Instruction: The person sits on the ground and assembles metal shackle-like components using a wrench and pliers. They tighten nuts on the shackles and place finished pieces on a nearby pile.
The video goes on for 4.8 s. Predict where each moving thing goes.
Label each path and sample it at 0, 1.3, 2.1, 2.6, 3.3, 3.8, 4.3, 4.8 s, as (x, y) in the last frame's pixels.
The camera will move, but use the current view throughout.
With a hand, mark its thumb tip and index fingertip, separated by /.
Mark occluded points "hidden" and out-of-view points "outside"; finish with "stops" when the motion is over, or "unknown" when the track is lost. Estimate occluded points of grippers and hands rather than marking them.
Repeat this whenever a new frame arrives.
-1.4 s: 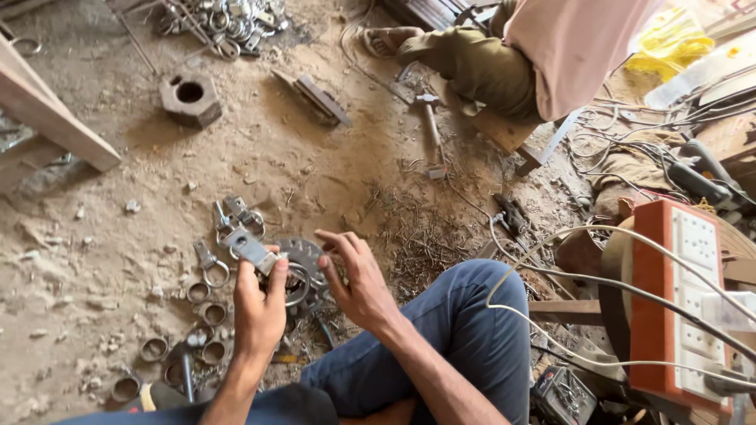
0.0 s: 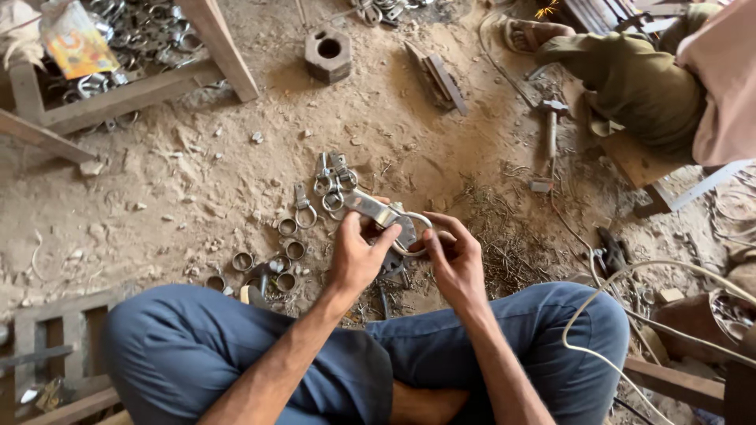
metal ring shackle with flat bracket: (392, 221) (414, 234) (418, 226) (421, 224) (418, 227) (418, 228) (400, 237) (381, 231)
left hand: (397, 227)/(383, 204) (411, 241)/(408, 219) (407, 241)/(410, 218) (408, 240)/(410, 216) (421, 242)/(414, 222) (420, 243)/(413, 223) (384, 210)/(397, 216) (361, 198)/(378, 213)
right hand: (425, 233)/(423, 218) (428, 234)/(424, 221) (436, 227)/(433, 215) (439, 226)/(433, 216) (436, 230)/(428, 223) (435, 230)/(428, 223) (431, 235)/(417, 228) (409, 266)/(416, 242)

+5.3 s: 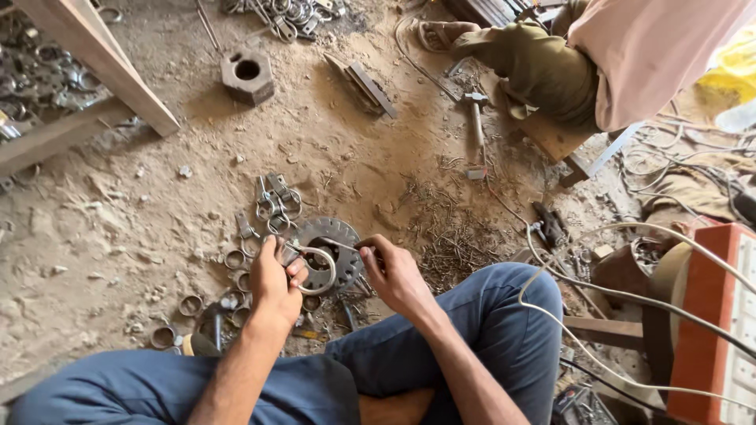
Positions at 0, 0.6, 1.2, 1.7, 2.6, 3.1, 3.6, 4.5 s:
metal ring shackle with flat bracket: (302, 262) (325, 277) (350, 304) (342, 291) (312, 269) (299, 242) (333, 241) (322, 243)
small steel wrench: (343, 246) (368, 244) (377, 289) (365, 282) (335, 279) (375, 225) (362, 241) (336, 270)
left hand: (269, 234)/(280, 244) (318, 230)/(335, 251) (357, 266)/(361, 292) (339, 252)/(352, 274) (283, 244)/(302, 251) (295, 232)/(296, 233) (325, 245)/(315, 225) (324, 249)/(312, 230)
right hand: (363, 253)/(363, 251) (385, 245)/(382, 257) (382, 286)/(393, 290) (367, 279)/(386, 292) (345, 269)/(347, 295) (395, 235)/(385, 245) (357, 279)/(357, 248) (356, 263)/(366, 223)

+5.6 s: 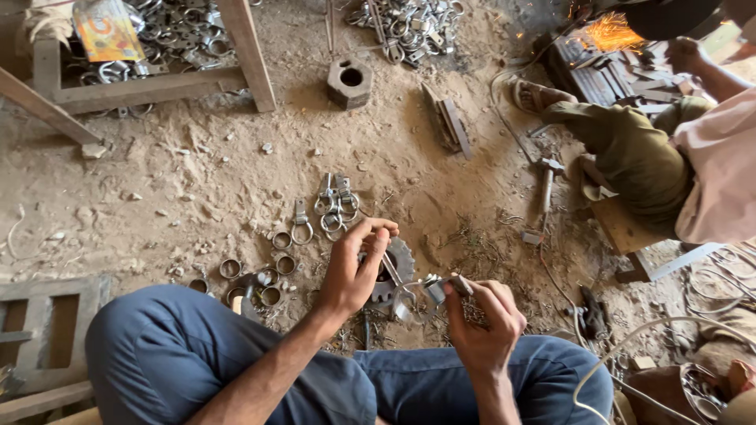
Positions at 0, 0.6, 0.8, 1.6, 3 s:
metal ring shackle with flat bracket: (432, 292) (430, 289) (470, 272) (446, 279) (424, 282)
left hand: (384, 234)/(393, 232) (385, 233)/(397, 239) (385, 234)/(396, 241) (388, 234)/(399, 243) (432, 306)/(427, 284)
right hand: (452, 287)/(459, 278) (458, 279)/(460, 275) (488, 269)/(493, 263) (465, 275)/(471, 271) (435, 274)/(447, 252)

